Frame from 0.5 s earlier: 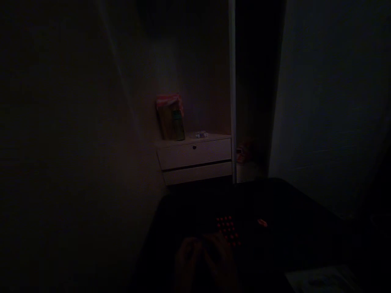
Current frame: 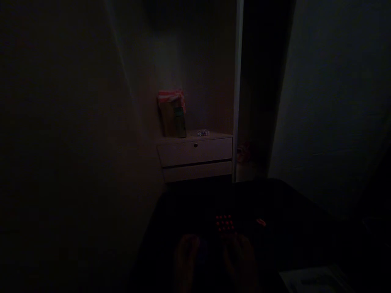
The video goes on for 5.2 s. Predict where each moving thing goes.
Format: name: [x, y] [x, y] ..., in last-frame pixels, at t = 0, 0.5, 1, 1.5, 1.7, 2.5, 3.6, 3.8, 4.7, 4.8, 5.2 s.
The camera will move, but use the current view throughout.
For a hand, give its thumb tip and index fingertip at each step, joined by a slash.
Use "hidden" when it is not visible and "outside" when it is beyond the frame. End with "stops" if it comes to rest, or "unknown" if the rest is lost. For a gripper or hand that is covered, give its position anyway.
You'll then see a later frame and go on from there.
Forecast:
right hand: [228, 245]/[224, 236] [229, 245]/[223, 241] [226, 245]/[222, 241] [207, 249]/[200, 247] [209, 246]/[202, 245] [210, 248]/[203, 246] [208, 248]/[202, 246] [208, 249]/[202, 245] [218, 251]/[213, 249] [221, 251]/[214, 248] [201, 251]/[196, 244]

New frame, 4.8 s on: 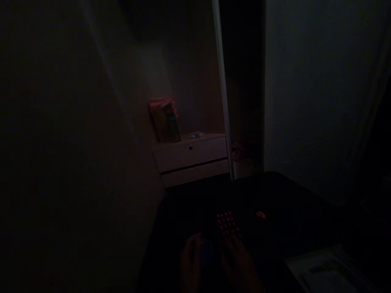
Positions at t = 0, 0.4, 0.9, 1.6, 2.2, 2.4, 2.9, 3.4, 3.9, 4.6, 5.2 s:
left hand: [198, 237]/[200, 235] [199, 241]/[201, 237] [202, 244]/[199, 233] [204, 246]/[200, 232] [207, 247]/[205, 236] [207, 245]/[205, 235] [204, 241]/[202, 234] [205, 243]/[203, 234] [205, 245]/[202, 233] [202, 240]/[201, 235] [201, 239]/[201, 235]
right hand: [224, 248]/[218, 246] [204, 251]/[199, 244] [210, 244]/[204, 245] [207, 250]/[201, 248] [211, 246]/[205, 246] [212, 240]/[210, 242] [231, 247]/[223, 240] [223, 246]/[215, 242] [208, 245]/[203, 246] [237, 244]/[231, 240] [240, 237]/[238, 226]

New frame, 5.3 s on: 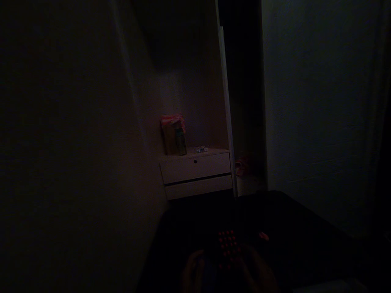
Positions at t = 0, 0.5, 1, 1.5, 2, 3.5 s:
left hand: [202, 256]/[202, 252] [203, 259]/[205, 258] [199, 258]/[201, 254] [195, 258]/[196, 254] [198, 260]/[195, 257] [197, 260]/[195, 258]
right hand: [242, 257]/[240, 246] [244, 256]/[242, 246] [210, 266]/[205, 255] [205, 281]/[205, 259] [206, 275]/[205, 258] [210, 260]/[211, 250]

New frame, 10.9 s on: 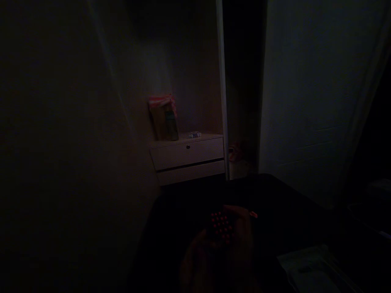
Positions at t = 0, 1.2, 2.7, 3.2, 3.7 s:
dark blue lump of clay: hidden hidden [201, 240] [192, 261] hidden
left hand: [200, 245]/[201, 235] [204, 261]/[201, 250] [181, 238]/[185, 223] [176, 242]/[185, 224] [171, 240]/[171, 256]
right hand: [236, 217]/[224, 210] [201, 248]/[195, 230] [199, 242]/[196, 231] [191, 259]/[185, 255] [192, 263]/[183, 257]

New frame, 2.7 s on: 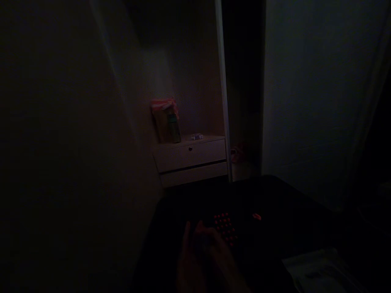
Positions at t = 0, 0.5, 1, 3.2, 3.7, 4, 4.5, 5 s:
dark blue lump of clay: [205, 242] [196, 264] hidden hidden hidden hidden hidden hidden
left hand: [184, 240]/[188, 225] [179, 244]/[188, 227] [174, 243]/[174, 258] [195, 233]/[198, 221] unknown
right hand: [202, 244]/[199, 234] [194, 261]/[188, 257] [196, 265]/[186, 259] [169, 257]/[179, 220] [168, 245]/[184, 209] [184, 233]/[194, 196] [192, 245]/[194, 195] [214, 246]/[203, 233]

